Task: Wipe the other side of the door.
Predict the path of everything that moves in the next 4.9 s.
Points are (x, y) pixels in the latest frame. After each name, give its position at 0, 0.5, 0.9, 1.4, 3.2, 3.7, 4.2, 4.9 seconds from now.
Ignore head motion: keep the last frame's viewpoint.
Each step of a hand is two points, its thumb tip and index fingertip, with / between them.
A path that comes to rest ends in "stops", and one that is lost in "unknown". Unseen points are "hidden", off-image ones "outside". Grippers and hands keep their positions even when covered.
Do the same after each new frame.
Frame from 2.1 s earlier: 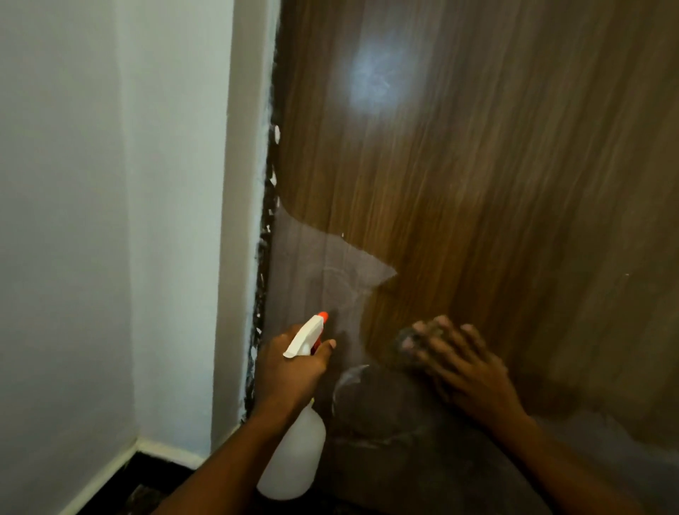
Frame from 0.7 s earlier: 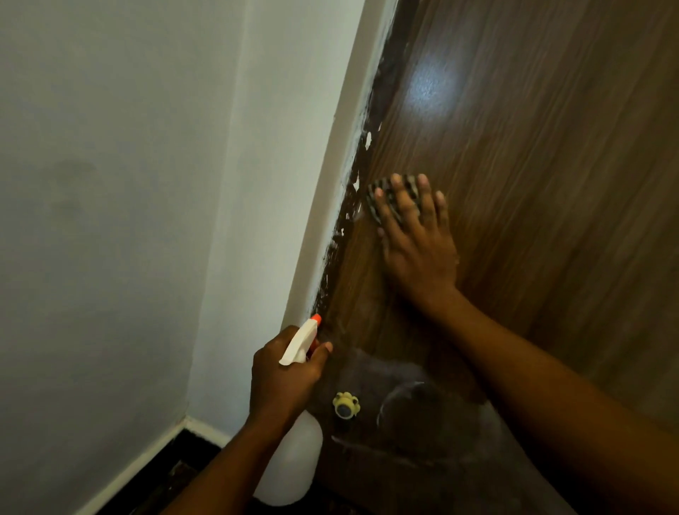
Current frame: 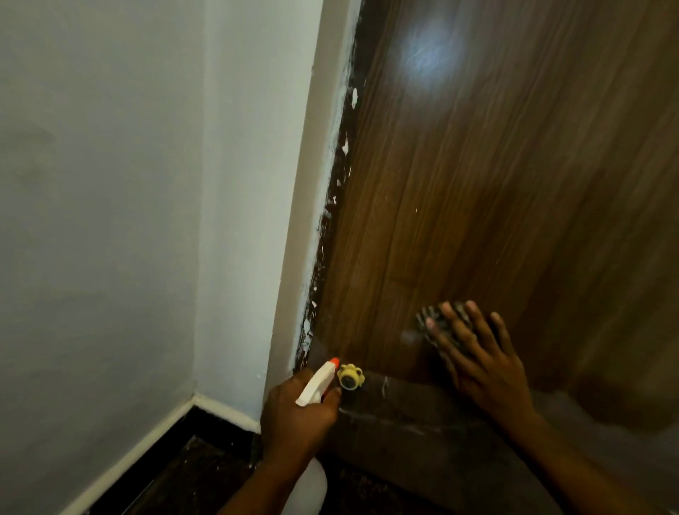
white spray bottle with orange nozzle: (308, 469) (360, 503) (426, 512) outside hidden outside outside outside
checkered cleaning cloth: (443, 322) (425, 392) (585, 365) outside hidden hidden outside outside
left hand: (339, 380)/(316, 364) (400, 424)/(389, 404) (454, 428)/(448, 424) (537, 468)/(531, 454) unknown
right hand: (446, 346)/(437, 314) (447, 425)/(421, 390) (542, 372)/(573, 345) outside unknown

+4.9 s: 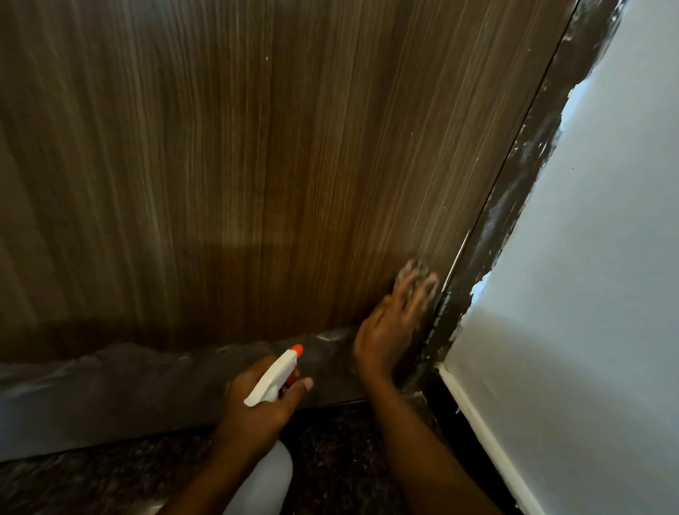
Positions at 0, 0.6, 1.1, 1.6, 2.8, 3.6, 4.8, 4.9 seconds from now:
white spray bottle with orange nozzle: (267, 459) (256, 488) (261, 514) outside outside outside outside outside
checkered cleaning cloth: (416, 278) (396, 308) (381, 331) (346, 339) (239, 400) (179, 363) (73, 430) (55, 416)
left hand: (311, 383)/(301, 365) (302, 410)/(293, 383) (295, 413)/(284, 407) (295, 429)/(283, 428) (191, 445)/(176, 453) (84, 440)/(64, 441) outside outside

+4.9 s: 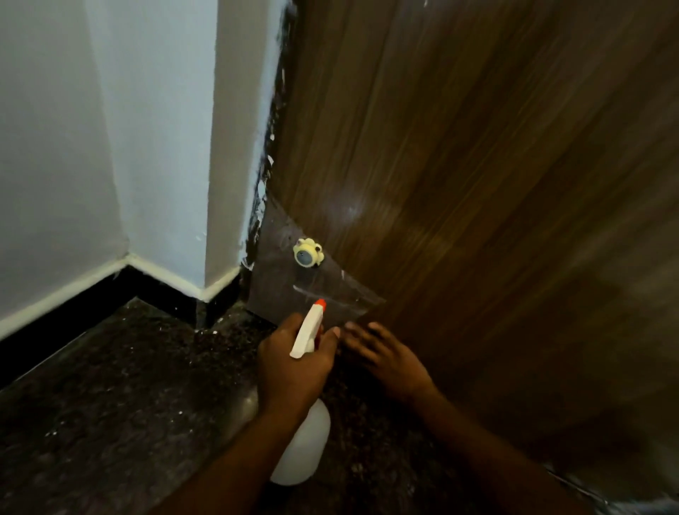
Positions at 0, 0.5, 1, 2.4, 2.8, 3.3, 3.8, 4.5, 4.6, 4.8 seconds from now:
white spray bottle with orange nozzle: (304, 422) (269, 402) (272, 422) (242, 393) (220, 409) (247, 432) (202, 431) (222, 420) (217, 413) (244, 406)
checkered cleaning cloth: (359, 338) (376, 312) (396, 282) (249, 221) (255, 232) (347, 297) (247, 278) (316, 324) (315, 321) (278, 286)
left hand: (336, 327)/(322, 330) (286, 312)/(272, 305) (306, 327)/(289, 325) (251, 294)/(236, 296) (232, 301)/(217, 297) (272, 328)/(265, 334) (220, 333)/(211, 324) (239, 327)/(223, 309) (234, 322)/(220, 309) (258, 315)/(245, 308)
right hand: (372, 362)/(342, 329) (335, 359)/(295, 326) (393, 318)/(391, 276) (266, 258)/(229, 212) (275, 265)/(244, 246) (372, 347)/(345, 302) (260, 302)/(240, 274) (290, 329)/(246, 310) (294, 325)/(243, 307) (312, 314)/(280, 282)

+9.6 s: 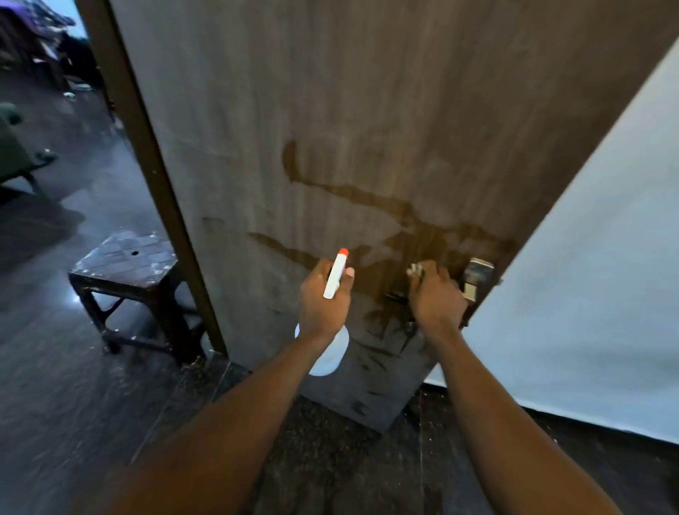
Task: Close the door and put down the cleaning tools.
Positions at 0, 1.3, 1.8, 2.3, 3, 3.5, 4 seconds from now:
white spray bottle with orange nozzle: (329, 342) (32, 233) (54, 204) (91, 207) (79, 211) hidden hidden
checkered cleaning cloth: (416, 272) (97, 235) (125, 241) (153, 237) (148, 248) (148, 248) hidden
brown wooden door: (350, 170) (228, 290) stops
left hand: (348, 269)/(342, 277) (60, 209)/(55, 211) (78, 202)/(73, 197) (105, 217)/(106, 207) (92, 236)/(89, 238) (140, 232)/(150, 232) (307, 229)/(319, 219)
right hand: (413, 272)/(422, 270) (102, 223)/(85, 230) (127, 236)/(124, 241) (145, 252)/(152, 235) (116, 231)/(136, 225) (125, 257)/(157, 258) (237, 304)/(266, 305)

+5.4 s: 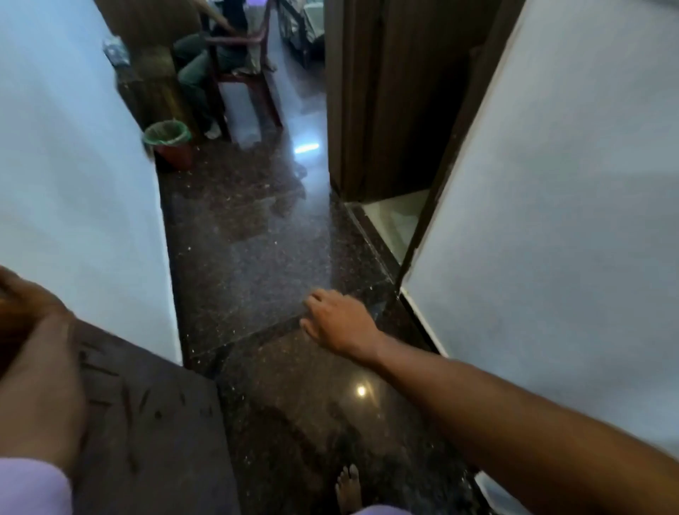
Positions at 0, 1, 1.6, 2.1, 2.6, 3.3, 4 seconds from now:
brown wooden door: (138, 425) (207, 275) (270, 244) (350, 262) (421, 308) (505, 339) (500, 385)
left hand: outside (366, 283)/(348, 299) (536, 368)/(498, 365) (660, 457)/(588, 432) outside outside outside
right hand: (301, 321)/(306, 306) (487, 413)/(484, 389) outside/(602, 498) outside outside outside outside

